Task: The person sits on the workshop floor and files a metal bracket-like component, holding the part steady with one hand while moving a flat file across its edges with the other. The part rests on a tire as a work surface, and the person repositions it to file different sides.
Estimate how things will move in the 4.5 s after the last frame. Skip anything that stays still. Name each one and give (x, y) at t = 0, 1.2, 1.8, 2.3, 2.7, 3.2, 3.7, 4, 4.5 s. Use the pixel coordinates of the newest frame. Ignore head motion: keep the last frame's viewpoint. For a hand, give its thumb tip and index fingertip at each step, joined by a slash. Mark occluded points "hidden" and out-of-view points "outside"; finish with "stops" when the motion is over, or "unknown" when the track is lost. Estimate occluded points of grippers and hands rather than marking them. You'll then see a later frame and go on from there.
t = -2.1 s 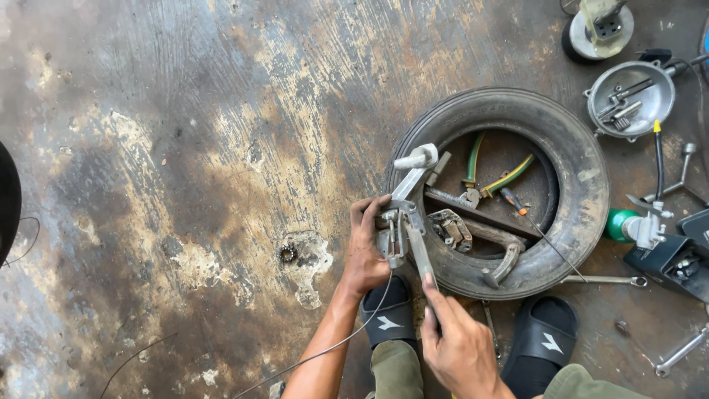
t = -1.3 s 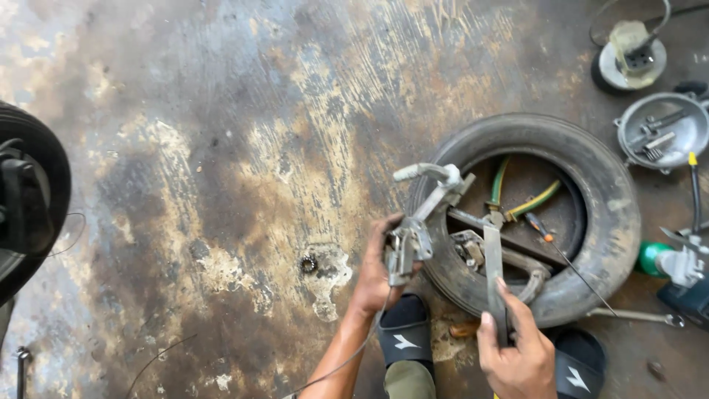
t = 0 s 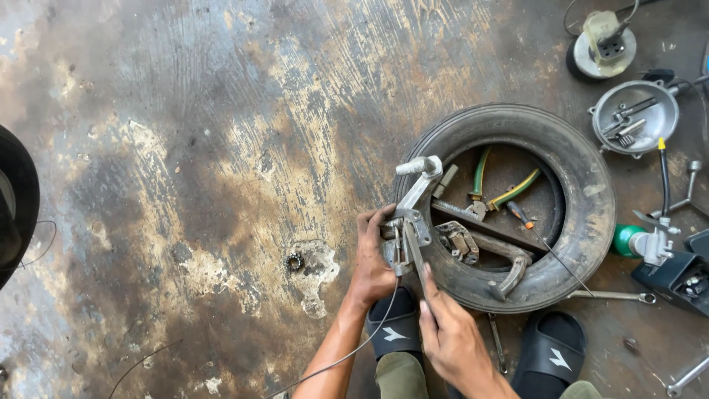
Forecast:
silver metal bracket with lever and cable: (407, 223) (407, 224) (402, 222) (403, 214) (412, 213) (423, 226) (427, 236) stops
flat file with yellow and black handle: (423, 277) (423, 278) (467, 286) (463, 281) (502, 256) (517, 261) (520, 268) (518, 271) (506, 266)
left hand: (422, 261)/(395, 206) (413, 254)/(394, 204) (412, 251)/(390, 204) (414, 249)/(390, 196) (405, 244)/(400, 194) (409, 258)/(417, 207) (410, 263)/(424, 211) stops
right hand: (424, 311)/(424, 270) (424, 308)/(422, 263) (459, 302)/(471, 260) (456, 297)/(470, 260) (501, 269)/(497, 234) (501, 266)/(488, 241) (497, 273)/(501, 269) (498, 276)/(501, 274) (486, 272)/(488, 267)

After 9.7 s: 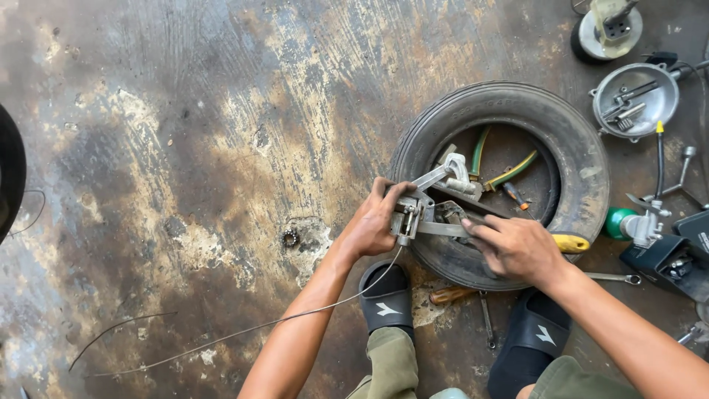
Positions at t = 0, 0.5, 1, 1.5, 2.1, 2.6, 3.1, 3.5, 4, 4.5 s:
silver metal bracket with lever and cable: (418, 206) (419, 207) (416, 209) (419, 209) (411, 203) (409, 208) (406, 197) (397, 198) (388, 200) (385, 203)
flat file with yellow and black handle: (490, 234) (495, 237) (496, 238) (495, 236) (520, 238) (509, 235) (493, 227) (452, 224) (422, 239) (417, 238)
left hand: (395, 232)/(413, 184) (395, 232)/(414, 184) (392, 233)/(413, 184) (394, 234)/(416, 185) (397, 234)/(407, 184) (389, 236)/(406, 188) (394, 230)/(399, 176) (390, 224)/(385, 168) (396, 228)/(365, 172) (399, 224)/(346, 188)
right hand: (477, 240)/(476, 236) (479, 239)/(480, 238) (480, 240)/(482, 241) (476, 239)/(479, 239) (512, 245)/(508, 228) (503, 246)/(502, 221) (486, 238)/(491, 208) (446, 237)/(452, 204) (419, 248)/(415, 219) (413, 249)/(413, 221)

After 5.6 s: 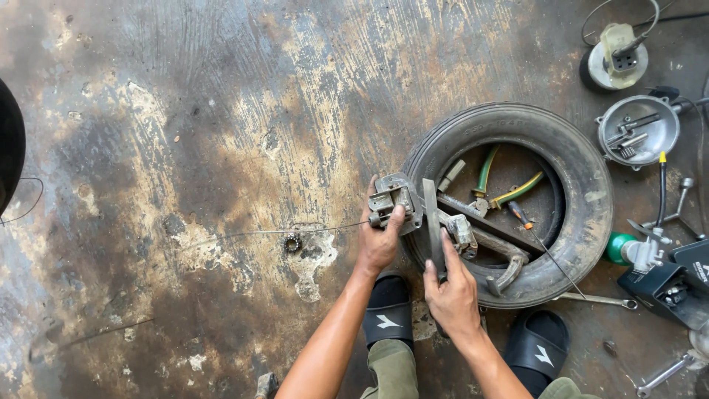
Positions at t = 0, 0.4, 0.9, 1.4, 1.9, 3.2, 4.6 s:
flat file with yellow and black handle: (438, 250) (438, 246) (426, 246) (424, 231) (426, 255) (424, 246) (423, 233)
left hand: (401, 209)/(372, 177) (387, 201)/(367, 169) (391, 189)/(395, 185) (389, 178)/(398, 180) (388, 180)/(396, 175) stops
right hand: (431, 267)/(445, 235) (426, 272)/(447, 234) (422, 278)/(427, 243) (417, 260)/(422, 225) (418, 287)/(429, 251) (416, 276)/(425, 243) (416, 264)/(425, 229)

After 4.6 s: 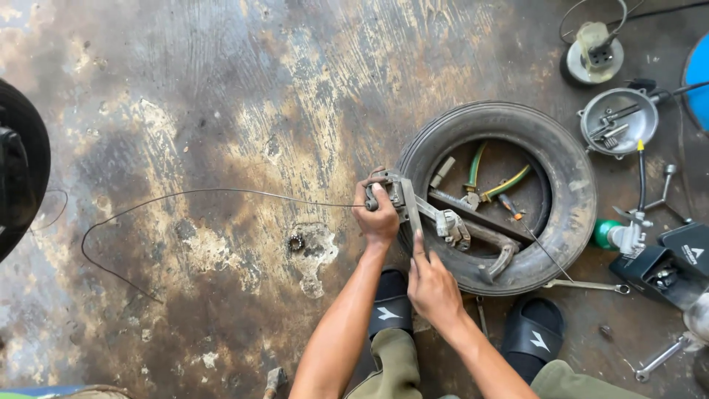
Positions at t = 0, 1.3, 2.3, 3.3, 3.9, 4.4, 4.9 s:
flat file with yellow and black handle: (419, 236) (415, 234) (419, 237) (429, 236) (435, 229) stops
left hand: (379, 188)/(387, 181) (376, 186)/(386, 182) (375, 190)/(384, 185) (371, 192)/(378, 188) (358, 190)/(376, 186) stops
right hand: (413, 266)/(420, 232) (414, 261)/(413, 228) (415, 270)/(419, 233) (424, 265)/(429, 229) (427, 260)/(439, 226) (423, 263)/(433, 226) (432, 265)/(448, 220)

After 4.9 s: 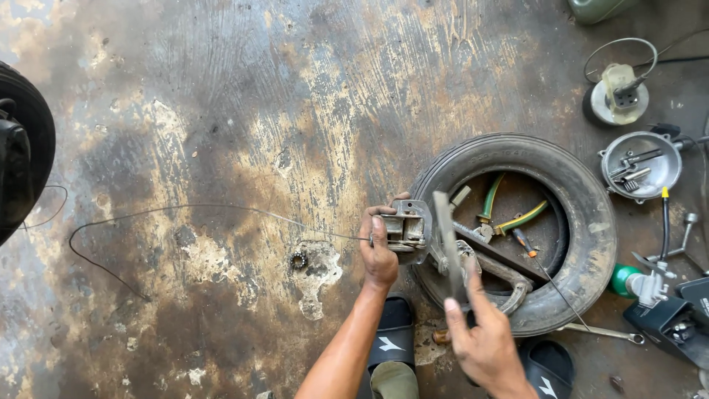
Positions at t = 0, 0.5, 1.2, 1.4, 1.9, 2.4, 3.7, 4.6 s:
silver metal bracket with lever and cable: (410, 232) (406, 229) (405, 230) (398, 231) (404, 239) (415, 241) (413, 241) (420, 242)
flat file with yellow and black handle: (455, 274) (502, 258) (454, 265) (461, 265) (471, 275) (462, 287) (447, 260) (446, 252)
left hand: (378, 218)/(395, 215) (384, 220)/(392, 215) (380, 211)/(391, 209) (348, 216)/(381, 209) (359, 225)/(389, 218) (387, 229)/(400, 221) (425, 245)/(397, 219) (424, 252)/(406, 213)
right hand: (451, 308)/(470, 261) (491, 277)/(503, 245) (452, 286)/(457, 253) (461, 282)/(460, 251) (469, 294)/(473, 258) (454, 305)/(470, 274) (446, 278)/(443, 257) (449, 265)/(442, 247)

